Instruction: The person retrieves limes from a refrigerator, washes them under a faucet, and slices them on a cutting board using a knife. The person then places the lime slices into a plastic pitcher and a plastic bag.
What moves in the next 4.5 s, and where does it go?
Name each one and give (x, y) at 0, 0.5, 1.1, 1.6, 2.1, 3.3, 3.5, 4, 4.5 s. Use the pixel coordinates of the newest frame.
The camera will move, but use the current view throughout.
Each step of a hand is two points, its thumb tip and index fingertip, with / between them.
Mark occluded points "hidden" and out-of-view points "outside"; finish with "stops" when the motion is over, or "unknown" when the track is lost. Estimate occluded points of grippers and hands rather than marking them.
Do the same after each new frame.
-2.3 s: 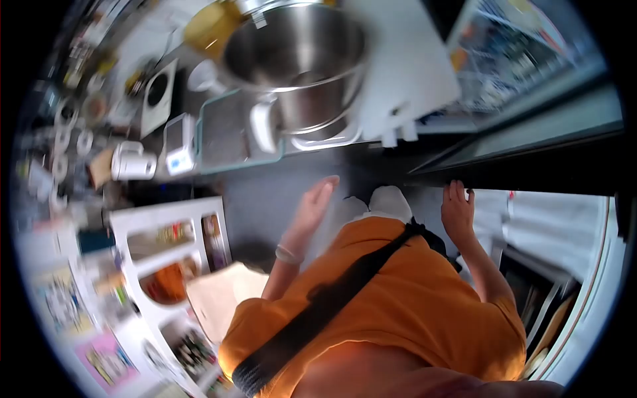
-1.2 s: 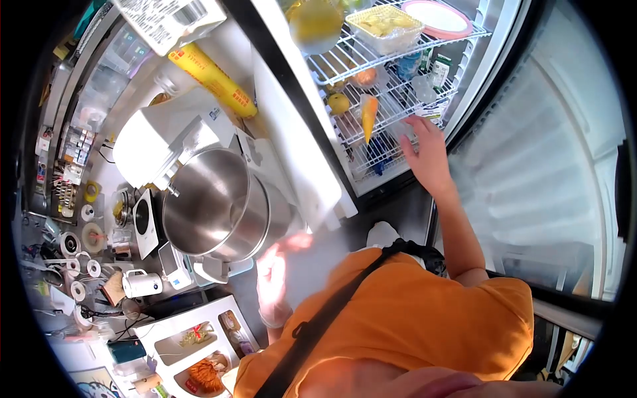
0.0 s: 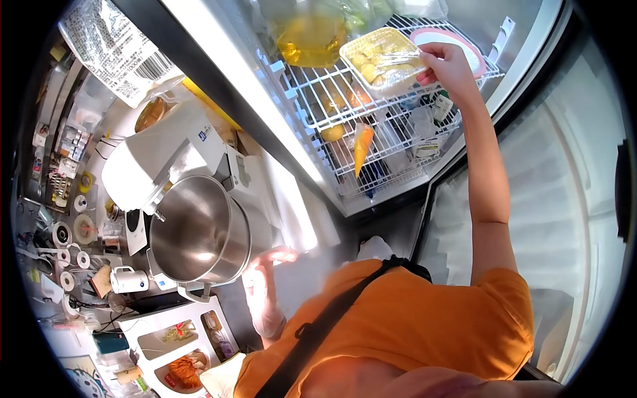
plastic-wrapped basket of yellow fruit: (384, 62) (340, 77) (336, 89) stops
clear pump bottle of yellow syrup: (311, 35) (311, 35) (308, 25) (338, 0) (434, 8) (175, 339) (162, 308) hidden hidden
clear plastic bag with an orange: (360, 99) (360, 99) (360, 99) (360, 99) (360, 99) (360, 99) (360, 99) (360, 99) (371, 110)
left hand: (258, 272)/(285, 256) (260, 268)/(284, 256) (254, 284)/(279, 270) (257, 297)/(276, 282) (233, 311)/(251, 299) (150, 347)/(144, 337) (135, 300)/(131, 299) (155, 212)/(152, 214) (178, 208)/(175, 207)
right hand: (419, 53)/(413, 51) (372, 60)/(376, 56) (301, 11)/outside outside (461, 1)/outside (198, 367)/(153, 325) (231, 362)/(205, 329) (367, 171)/(371, 168) (371, 83)/(384, 75)

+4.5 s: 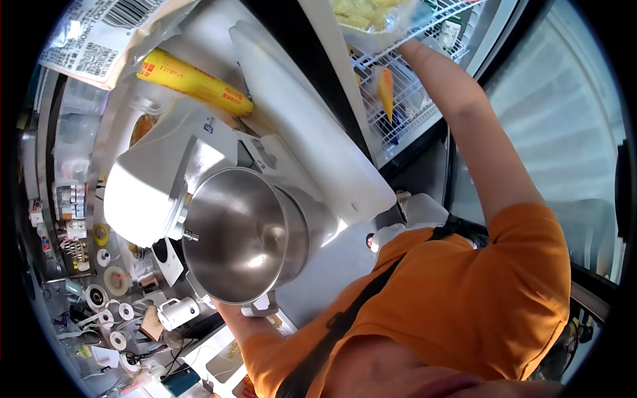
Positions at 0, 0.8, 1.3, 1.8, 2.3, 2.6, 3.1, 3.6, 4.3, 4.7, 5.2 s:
clear plastic bag with an orange: (390, 56) (414, 64) (407, 83) (418, 72) (424, 78) (430, 85) (417, 287) (270, 360) (183, 228) (180, 223) hidden
left hand: (204, 219)/(201, 219) (204, 219)/(199, 217) (201, 217)/(196, 214) (191, 221)/(185, 218) (178, 241)/(179, 235) (171, 279)/(168, 269) (281, 364)/(260, 340) (259, 361)/(252, 353) (193, 218)/(198, 218) (200, 224)/(202, 223) (167, 337)/(158, 326)
right hand: (373, 23)/(382, 13) (433, 33)/(426, 31) (404, 69)/(425, 47) (423, 54)/(419, 47) (435, 43)/(432, 41) (438, 45)/(430, 36) (437, 250)/(431, 217) (359, 376)/(305, 351) (550, 234)/(552, 183) (539, 73)/(526, 51) outside

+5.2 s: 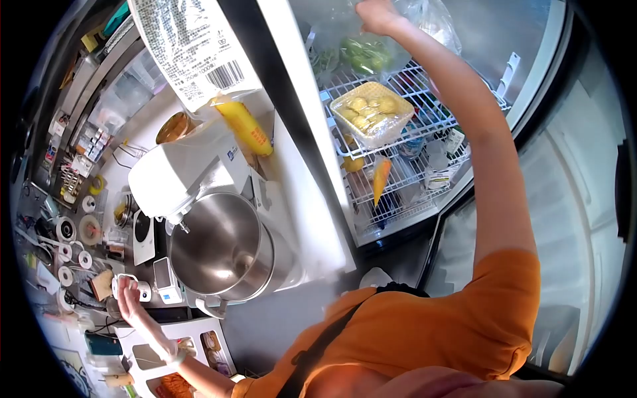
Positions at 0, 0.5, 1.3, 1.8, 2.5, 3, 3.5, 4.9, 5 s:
green lime: hidden hidden hidden hidden hidden hidden hidden (362, 31) (383, 23)
left hand: (125, 289)/(121, 278) (340, 215)/(352, 169) (378, 141)/(398, 110) (385, 66)/(376, 38) (419, 86)/(386, 74) (426, 197)/(416, 146) (419, 225)/(406, 172) (347, 295)/(333, 255) (331, 312)/(318, 273)
right hand: (362, 18)/(359, 5) (373, 6)/outside (344, 26)/(348, 20) (378, 63)/(363, 54) (363, 47)/(358, 45) (363, 52)/(356, 49) (364, 43)/(354, 36) (354, 13)/(352, 17) (377, 2)/outside

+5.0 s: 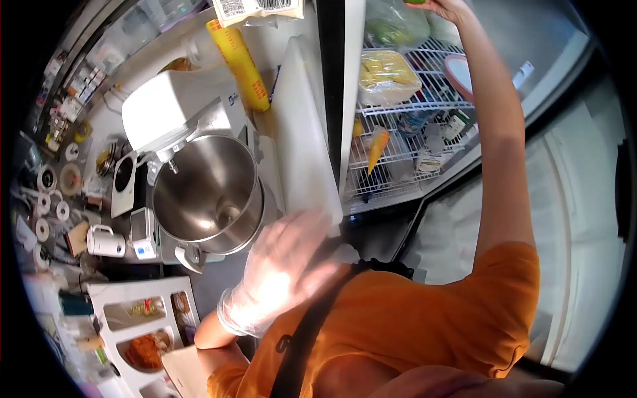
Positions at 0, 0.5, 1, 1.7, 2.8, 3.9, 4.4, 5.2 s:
green lime: (414, 2) (478, 245) outside outside hidden hidden hidden outside
left hand: (333, 266)/(325, 220) (230, 362)/(246, 340) outside outside unknown
right hand: outside (513, 247)/(489, 198) outside outside unknown

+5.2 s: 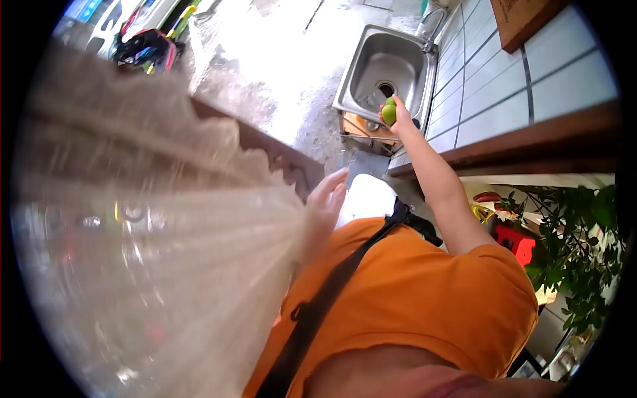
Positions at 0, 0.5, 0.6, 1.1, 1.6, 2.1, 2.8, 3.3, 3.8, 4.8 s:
green lime: (391, 103) (423, 48) (423, 47) (401, 49) (407, 67) (405, 56) (426, 47) (406, 46) (426, 47) (264, 174)
yellow-green lime: (389, 114) (418, 57) (417, 55) (400, 59) (407, 49) (394, 46) (410, 51) (392, 47) (403, 40) (311, 186)
wooden glass door with lace curtains: (169, 229) (196, 171) stops
left hand: (344, 186)/(345, 172) (302, 128)/(303, 124) (300, 117)/(301, 113) (333, 76)/(334, 73) (407, 47)/(404, 38) (386, 35)/(399, 46) (409, 42)/(413, 47) (392, 39)/(396, 43) (409, 41)/(407, 39) (322, 183)/(312, 185)
right hand: (393, 92)/(387, 100) (414, 41)/(424, 47) (413, 40)/(425, 46) (401, 45)/(401, 48) (415, 48)/(400, 50) (412, 44)/(398, 49) (420, 42)/(422, 42) (409, 38)/(405, 40) (423, 48)/(421, 44) (270, 179)/(249, 179)

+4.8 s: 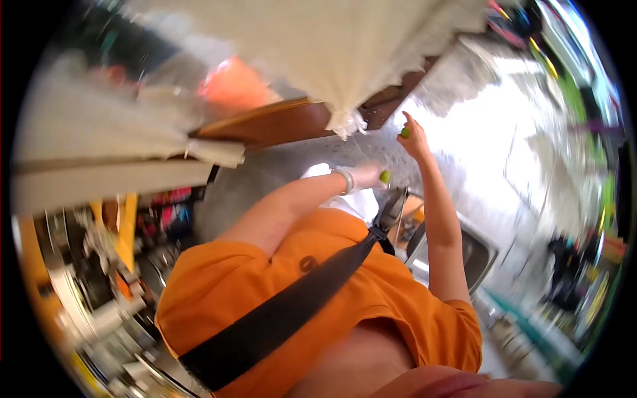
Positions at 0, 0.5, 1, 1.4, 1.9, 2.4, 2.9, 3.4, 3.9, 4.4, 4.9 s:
green lime: (405, 132) hidden hidden hidden hidden (149, 270) (144, 340) (137, 347) (151, 356) (170, 390) (177, 392)
yellow-green lime: (384, 177) (228, 223) (220, 284) (207, 276) (188, 293) (183, 331) (160, 351) (155, 369) (169, 383) (176, 394) (178, 395)
wooden glass door with lace curtains: (289, 65) (302, 39) (282, 73) (256, 109) (157, 63) hidden hidden hidden hidden hidden hidden
left hand: (385, 190)/(384, 177) (234, 220)/(229, 222) (222, 277)/(225, 281) (205, 270)/(209, 275) (184, 289)/(191, 295) (178, 328)/(185, 329) (156, 350)/(161, 349) (153, 366)/(154, 368) (166, 382)/(170, 383) (174, 392)/(176, 395) (177, 394)/(180, 395)
right hand: (399, 137)/(403, 114) (405, 107)/(405, 84) (380, 170)/(387, 169) (356, 177)/(363, 175) (233, 148)/(235, 144) (150, 275)/(151, 272) (145, 341)/(145, 341) (138, 348)/(139, 348) (152, 357)/(151, 355) (170, 389)/(169, 391) (177, 391)/(177, 393)

